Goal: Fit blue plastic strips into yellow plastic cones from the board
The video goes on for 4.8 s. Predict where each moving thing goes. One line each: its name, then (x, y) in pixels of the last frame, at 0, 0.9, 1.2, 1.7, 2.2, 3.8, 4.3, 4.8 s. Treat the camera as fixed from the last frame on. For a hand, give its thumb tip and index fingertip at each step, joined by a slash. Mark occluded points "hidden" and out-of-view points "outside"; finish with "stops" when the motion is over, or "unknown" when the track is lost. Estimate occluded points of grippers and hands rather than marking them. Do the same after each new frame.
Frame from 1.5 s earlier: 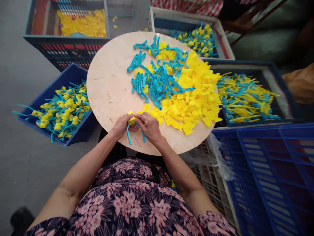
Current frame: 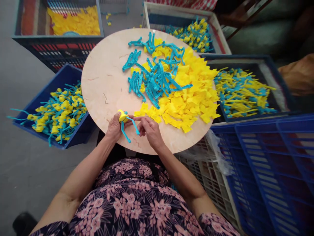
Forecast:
yellow plastic cone with blue strips: (124, 119) (122, 120) (120, 121) (134, 132) (145, 140) hidden hidden hidden
left hand: (122, 110)/(127, 113) (120, 109)/(125, 113) (118, 109)/(124, 115) (141, 138)/(141, 127) (155, 147)/(156, 135) unknown
right hand: (136, 120)/(131, 124) (121, 134)/(121, 135) (132, 135)/(126, 134) (132, 141)/(130, 126) (145, 149)/(136, 139) (147, 132)/(145, 126) (142, 120)/(141, 114) (143, 119)/(142, 115)

